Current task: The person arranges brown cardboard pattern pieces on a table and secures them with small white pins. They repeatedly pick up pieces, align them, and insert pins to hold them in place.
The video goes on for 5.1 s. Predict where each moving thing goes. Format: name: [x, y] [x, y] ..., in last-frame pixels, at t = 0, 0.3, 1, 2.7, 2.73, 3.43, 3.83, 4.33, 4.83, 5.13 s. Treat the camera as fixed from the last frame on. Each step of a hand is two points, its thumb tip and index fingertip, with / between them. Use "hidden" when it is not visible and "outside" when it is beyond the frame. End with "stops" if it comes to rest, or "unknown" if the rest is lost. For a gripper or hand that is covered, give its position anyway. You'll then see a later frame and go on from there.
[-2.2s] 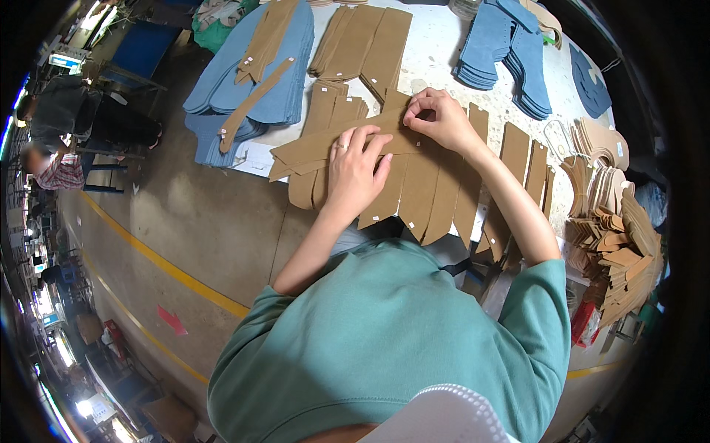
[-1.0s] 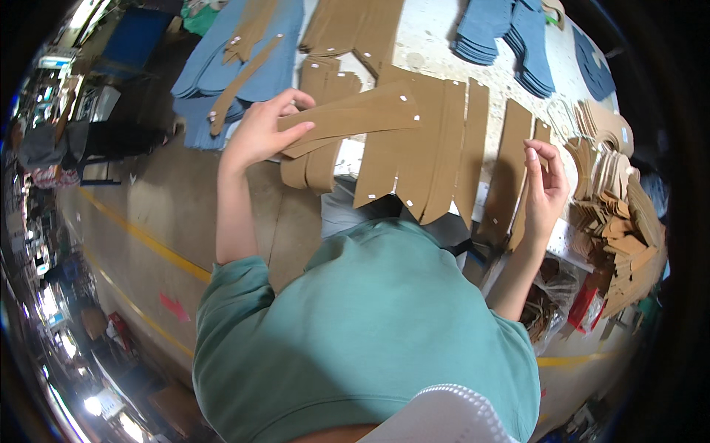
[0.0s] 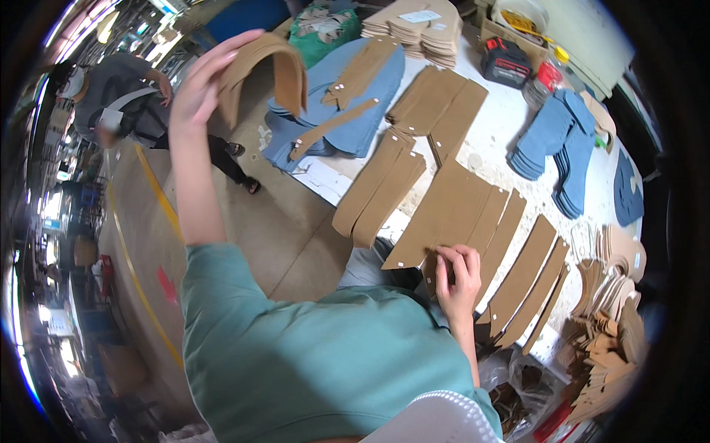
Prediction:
bunch of wide brown notched pattern pieces: [267, 48] [304, 37] [313, 80] stops
narrow brown pattern strip: hidden hidden hidden [399, 94] [399, 94] [421, 85] [410, 260] [443, 233] stops
left hand: [227, 54]/[253, 34] [285, 52]/[296, 32] [281, 96]/[285, 90] [428, 64]/[420, 56] [427, 61]/[420, 55] [457, 62]/[457, 65] [464, 248]/[463, 243] [408, 188]/[405, 181] [402, 65]/[397, 60] [423, 79]/[418, 72]
right hand: [442, 259]/[442, 251] [445, 259]/[446, 251] [443, 259]/[443, 252] [433, 262]/[436, 251] [433, 262]/[436, 251] [463, 271]/[467, 261] [476, 252]/[475, 258] [489, 257]/[496, 264] [520, 260]/[520, 262] [518, 260]/[517, 261]

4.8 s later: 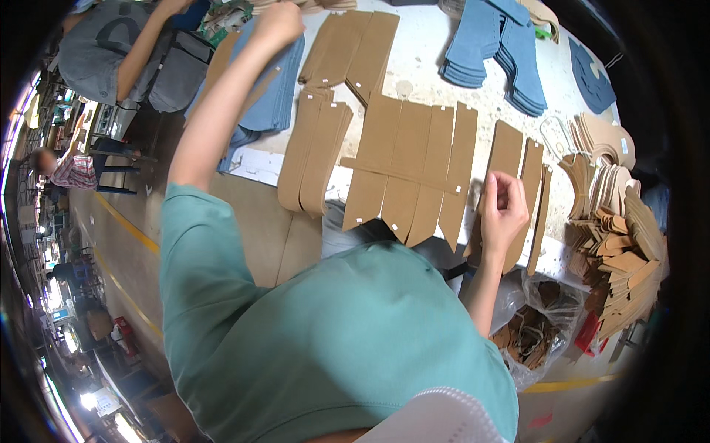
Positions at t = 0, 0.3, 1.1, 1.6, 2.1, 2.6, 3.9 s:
narrow brown pattern strip: [313, 53] [313, 53] [372, 35] [380, 228] [400, 184] stops
left hand: [301, 25]/[294, 23] [331, 30]/[323, 25] [352, 35]/[352, 36] [358, 217]/[362, 211] [312, 160]/[309, 156] [219, 122]/[217, 122] [250, 109]/[241, 100]
right hand: [492, 176]/[492, 178] [490, 176]/[489, 178] [489, 197]/[488, 192] [417, 226]/[415, 223] [465, 192]/[469, 189] [465, 181]/[465, 178] [467, 187]/[468, 183]

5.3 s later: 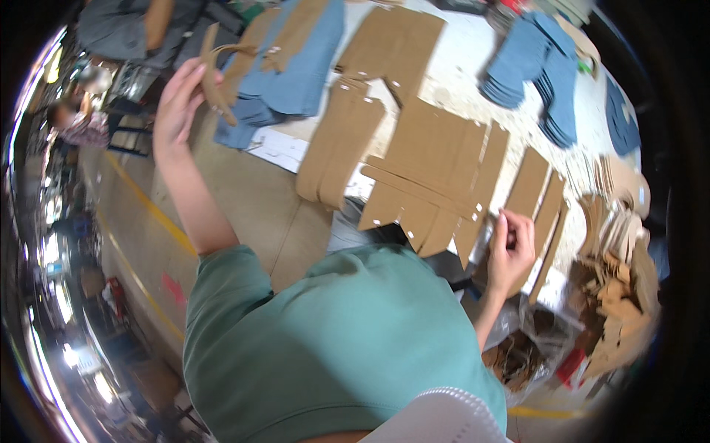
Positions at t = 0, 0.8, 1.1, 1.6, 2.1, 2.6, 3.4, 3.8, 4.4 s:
narrow brown pattern strip: [425, 182] [425, 182] [425, 182] [432, 180] [425, 193] [490, 206] [546, 243] [548, 244] [558, 238]
narrow brown pattern strip: [419, 192] [419, 192] [419, 192] [419, 192] [422, 195] [486, 203] [544, 242] [547, 244] [558, 238]
curved thin brown pattern straps: [213, 66] [240, 68] [240, 66] [241, 59] stops
left hand: [200, 68]/[212, 61] [246, 58]/[231, 57] [292, 62]/[291, 51] [393, 166]/[394, 159] [387, 177]/[394, 165] [501, 224]/[518, 217] [555, 199]/[563, 204] [546, 207]/[558, 215] [558, 150]/[562, 146]
right hand: [502, 216]/[503, 213] [504, 216]/[503, 213] [507, 214]/[505, 210] [480, 211]/[486, 208] [475, 216]/[478, 210] [520, 232]/[547, 214] [538, 279]/[547, 274] [538, 260]/[559, 250] [515, 259]/[528, 249]

